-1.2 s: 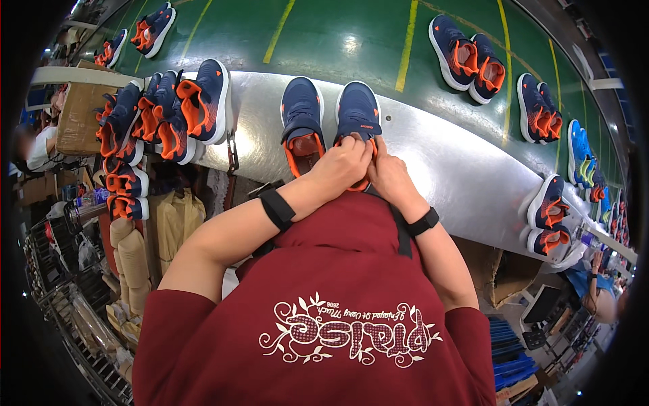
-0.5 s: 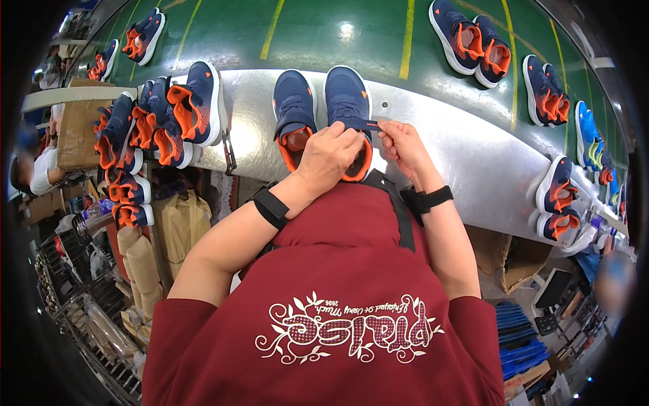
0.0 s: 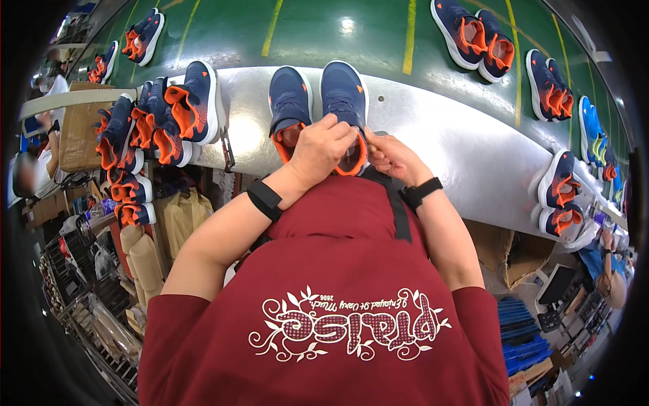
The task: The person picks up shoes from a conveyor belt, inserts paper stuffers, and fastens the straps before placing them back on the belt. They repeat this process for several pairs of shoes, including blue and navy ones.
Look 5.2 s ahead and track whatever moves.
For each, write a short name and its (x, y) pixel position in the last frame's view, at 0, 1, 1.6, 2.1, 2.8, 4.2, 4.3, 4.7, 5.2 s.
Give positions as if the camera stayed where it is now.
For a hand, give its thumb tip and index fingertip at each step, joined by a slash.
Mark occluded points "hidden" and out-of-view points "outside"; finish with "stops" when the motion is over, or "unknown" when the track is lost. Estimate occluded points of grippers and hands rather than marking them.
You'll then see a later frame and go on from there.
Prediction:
navy sneaker with orange lining: (290, 110) (276, 116) (289, 114) (272, 121) (271, 114) (280, 116) (277, 116) (288, 112) (288, 109)
navy sneaker with orange lining: (345, 112) (332, 109) stops
left hand: (345, 142)/(355, 130) (291, 125)/(285, 108) (286, 119)/(281, 135) (283, 110)/(289, 107) (292, 133)/(294, 129) (251, 102)/(263, 125) (269, 92)/(275, 116) (284, 103)/(283, 120) (290, 123)/(289, 135)
right hand: (366, 128)/(374, 148) (294, 169)/(297, 156) (291, 165)/(301, 160) (294, 169)/(300, 159) (297, 165)/(298, 158) (290, 165)/(297, 155) (283, 165)/(297, 155) (291, 150)/(316, 155) (298, 151)/(319, 156)

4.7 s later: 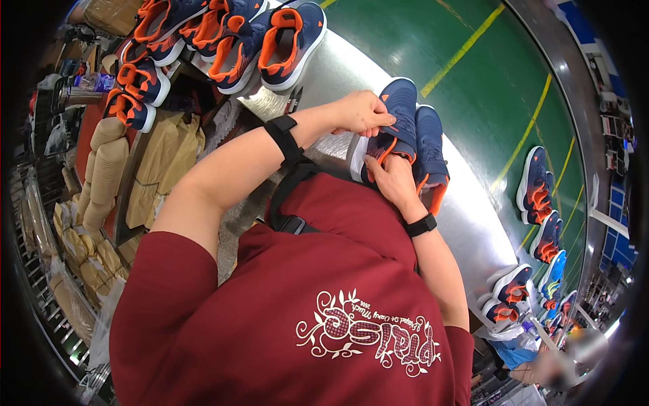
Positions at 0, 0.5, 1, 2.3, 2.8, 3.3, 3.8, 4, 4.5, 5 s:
navy sneaker with orange lining: (393, 130) (392, 126) (417, 129) (412, 158) (414, 160) (422, 160) (390, 124) (373, 123) (388, 125) (487, 143)
navy sneaker with orange lining: (430, 157) (430, 157) (430, 157) (430, 157) (430, 157) (430, 157) (430, 157) (430, 157) (428, 160) (496, 182)
left hand: (397, 121)/(380, 131) (387, 139)/(374, 146) (414, 132)/(397, 147) (405, 186)/(382, 199) (401, 186)/(368, 194) (406, 173)/(383, 152) (363, 146)/(352, 100) (352, 151)/(344, 113) (372, 187)/(406, 173) (456, 201)/(466, 178)
right hand: (366, 159)/(379, 177) (369, 164)/(379, 178) (383, 180)/(393, 178) (430, 69)/(423, 78) (435, 77)/(428, 85) (457, 84)/(448, 90) (480, 109)/(473, 101) (466, 169)/(469, 164) (472, 205)/(485, 201) (468, 204)/(483, 200)

